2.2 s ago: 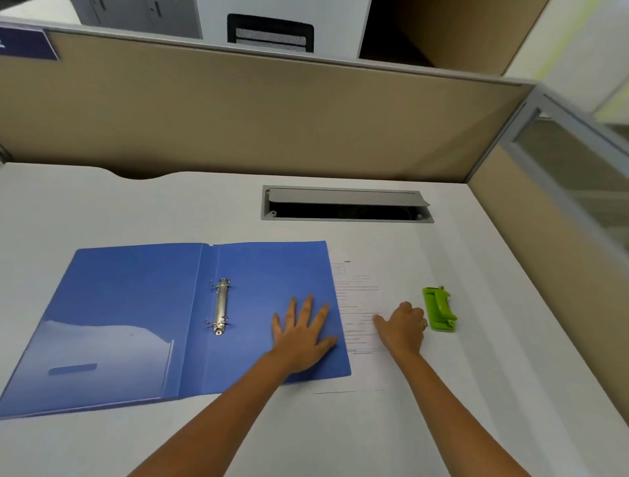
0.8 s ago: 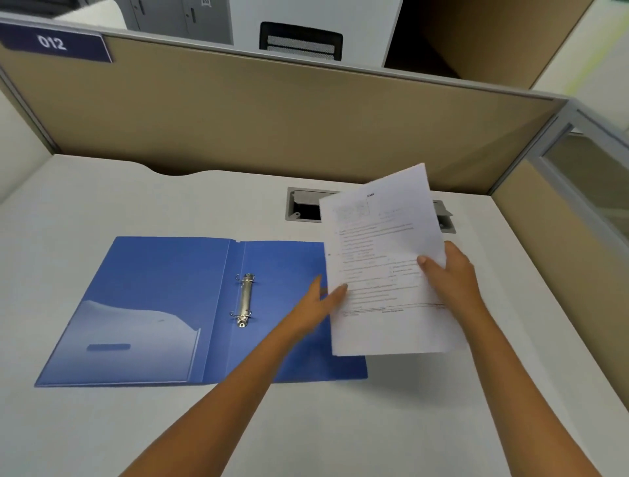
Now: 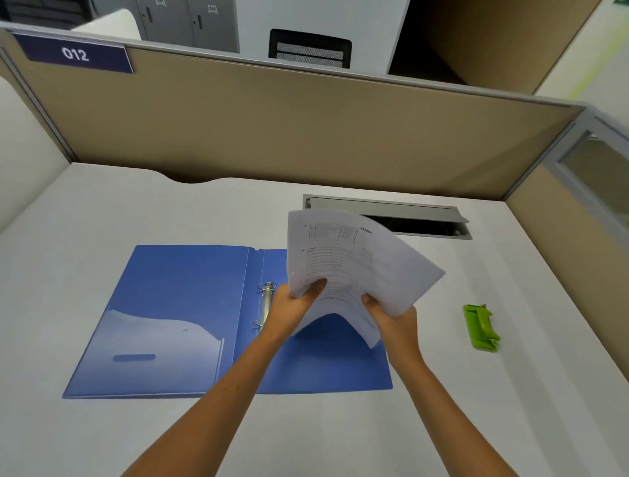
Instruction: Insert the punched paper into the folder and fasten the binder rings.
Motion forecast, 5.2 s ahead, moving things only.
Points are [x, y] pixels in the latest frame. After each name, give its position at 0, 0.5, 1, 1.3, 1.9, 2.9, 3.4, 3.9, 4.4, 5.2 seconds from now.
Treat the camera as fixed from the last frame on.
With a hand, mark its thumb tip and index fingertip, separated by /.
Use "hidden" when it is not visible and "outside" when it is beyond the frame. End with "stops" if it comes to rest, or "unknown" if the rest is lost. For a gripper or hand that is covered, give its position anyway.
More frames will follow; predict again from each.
punched printed paper sheets: [346, 273] [322, 292] [318, 292] [317, 296] [317, 295] [321, 295] [324, 297] [321, 299] [323, 300] [320, 310]
left hand: [322, 277]/[321, 272] [271, 292]/[269, 293] [272, 309]/[270, 309] [268, 312]/[267, 312] [269, 316]/[266, 312] [277, 317]/[275, 309] [262, 276]/[256, 277] [274, 273]/[272, 276] [277, 275]/[271, 278] [277, 312]/[257, 286]
right hand: [364, 293]/[375, 285] [345, 285]/[357, 273] [342, 286]/[354, 275] [341, 289]/[353, 277] [341, 289]/[353, 277] [345, 288]/[356, 278] [349, 288]/[359, 280] [350, 287]/[356, 282] [351, 287]/[356, 283] [346, 301]/[355, 292]

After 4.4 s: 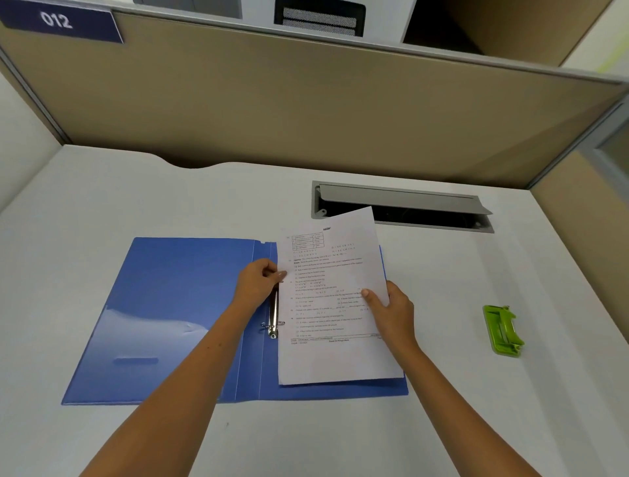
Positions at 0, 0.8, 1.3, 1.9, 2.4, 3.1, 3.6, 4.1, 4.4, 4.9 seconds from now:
punched printed paper sheets: [334, 300] [330, 311] [341, 311] [319, 314] [320, 311] [283, 318] [264, 322] [255, 320] stops
left hand: [285, 272]/[278, 275] [285, 313]/[264, 285] [297, 315]/[280, 286] [343, 274]/[341, 284] [299, 284]/[299, 299] [163, 318]/[157, 299] [322, 286]/[325, 294] [317, 291]/[320, 300] [319, 287]/[324, 299] [322, 285]/[326, 296]
right hand: [365, 288]/[370, 283] [358, 302]/[368, 291] [369, 308]/[384, 290] [321, 307]/[341, 269] [329, 304]/[348, 277] [325, 313]/[344, 287] [295, 312]/[325, 276] [316, 292]/[314, 282] [327, 293]/[316, 290] [326, 301]/[314, 303]

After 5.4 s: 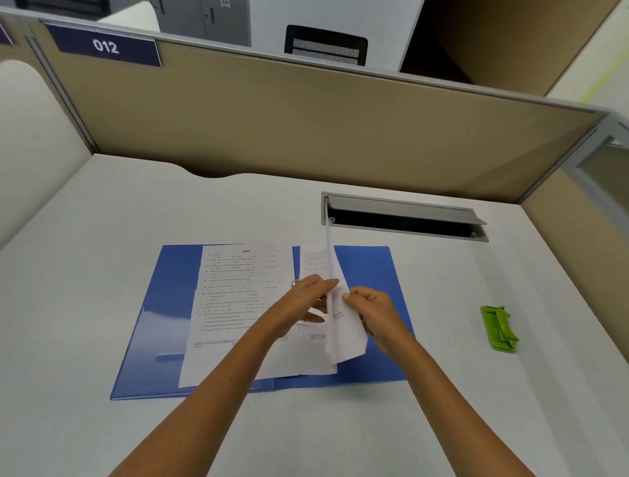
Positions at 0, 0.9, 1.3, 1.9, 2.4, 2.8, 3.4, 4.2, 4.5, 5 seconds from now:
punched printed paper sheets: [283, 309] [268, 308] [262, 299] [249, 310] [251, 310] [261, 293] [351, 298] [352, 309] stops
left hand: [335, 277]/[332, 283] [195, 310]/[186, 306] [246, 275]/[239, 273] [207, 296]/[187, 302] [223, 298]/[194, 301] [259, 251]/[263, 249] [298, 283]/[300, 278] [321, 332]/[303, 328] [319, 336]/[306, 332] [199, 310]/[173, 300]
right hand: [342, 292]/[339, 297] [316, 295]/[311, 283] [232, 324]/[237, 311] [320, 327]/[333, 303] [320, 331]/[334, 303] [316, 303]/[328, 293] [375, 279]/[385, 256] [313, 282]/[297, 277] [320, 283]/[301, 272] [338, 313]/[351, 291]

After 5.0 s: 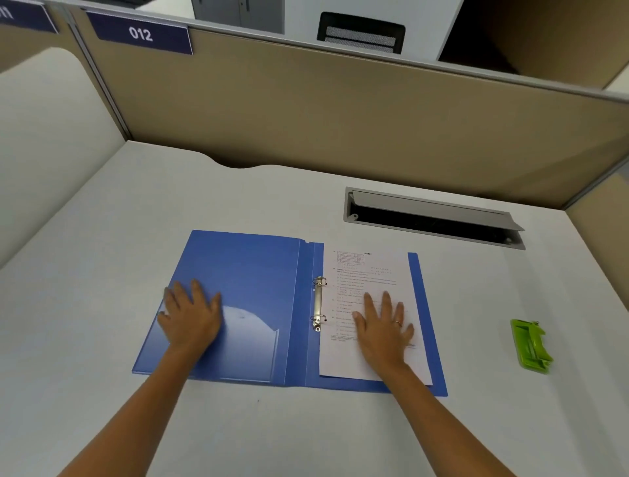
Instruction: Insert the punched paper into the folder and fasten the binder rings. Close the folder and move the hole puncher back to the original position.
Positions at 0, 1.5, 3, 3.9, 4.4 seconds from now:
blue ring binder: [297, 311] [382, 303] [334, 311] stops
green hole puncher: [531, 345] [531, 345] [534, 335] [530, 268] [532, 264]
left hand: [216, 300]/[192, 288] [338, 320]/[334, 289] [431, 306]/[404, 298] [438, 291]/[417, 275] [436, 291]/[417, 278]
right hand: [355, 313]/[370, 292] [455, 276]/[435, 278] [527, 344]/[529, 323] [523, 273]/[534, 254] [528, 269]/[539, 252]

